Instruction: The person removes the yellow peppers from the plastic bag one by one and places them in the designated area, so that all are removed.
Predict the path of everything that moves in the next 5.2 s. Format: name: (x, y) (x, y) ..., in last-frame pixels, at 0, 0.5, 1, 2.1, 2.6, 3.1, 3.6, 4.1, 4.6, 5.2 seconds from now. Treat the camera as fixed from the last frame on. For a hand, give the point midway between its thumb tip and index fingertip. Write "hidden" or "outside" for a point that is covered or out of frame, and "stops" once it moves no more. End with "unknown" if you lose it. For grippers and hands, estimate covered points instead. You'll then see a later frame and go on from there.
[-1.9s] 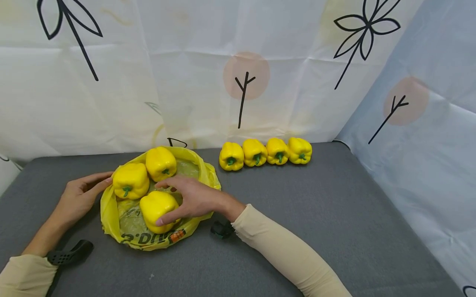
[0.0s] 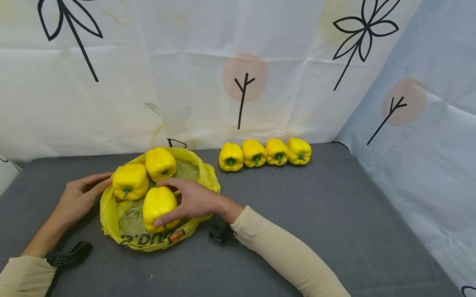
yellow bell pepper: (161, 210) (165, 200) (184, 190) (229, 180) stops
right hand: (154, 203) (160, 194) (180, 185) (226, 176) stops

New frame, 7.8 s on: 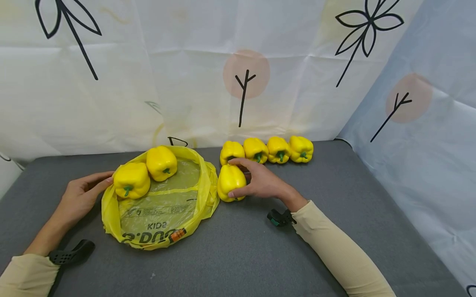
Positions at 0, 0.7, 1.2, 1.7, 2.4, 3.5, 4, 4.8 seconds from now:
right hand: (227, 178) (228, 177) (228, 176) (228, 176) (232, 173) (230, 165) (212, 155) (175, 138)

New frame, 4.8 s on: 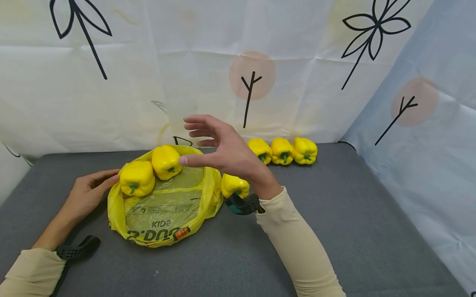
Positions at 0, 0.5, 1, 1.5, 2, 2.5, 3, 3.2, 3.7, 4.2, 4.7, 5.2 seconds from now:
right hand: (182, 138) (163, 131) (157, 126) (160, 133) (160, 144) (162, 151) (163, 153) (163, 155) (164, 155) stops

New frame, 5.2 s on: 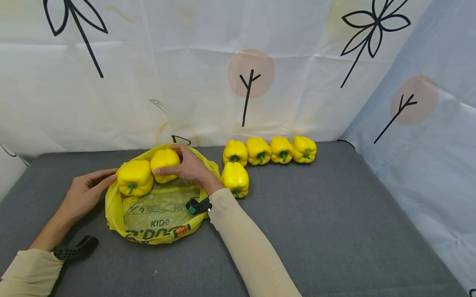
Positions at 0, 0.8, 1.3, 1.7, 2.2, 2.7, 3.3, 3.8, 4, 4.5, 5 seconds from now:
yellow bell pepper: (165, 165) (163, 162) (159, 157) (155, 151) (148, 147) (148, 148) (175, 152) (203, 160) (215, 162) (234, 162) (257, 157)
right hand: (162, 158) (160, 154) (155, 149) (151, 144) (143, 141) (146, 142) (171, 148) (199, 155) (211, 157) (231, 158) (254, 152)

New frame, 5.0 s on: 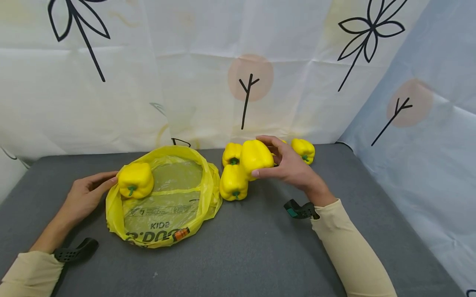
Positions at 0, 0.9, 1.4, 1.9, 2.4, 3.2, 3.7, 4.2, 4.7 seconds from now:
yellow bell pepper: (257, 159) (263, 157) (266, 169) (264, 175) (263, 177) stops
right hand: (253, 155) (264, 152) (264, 162) (262, 168) (261, 172) stops

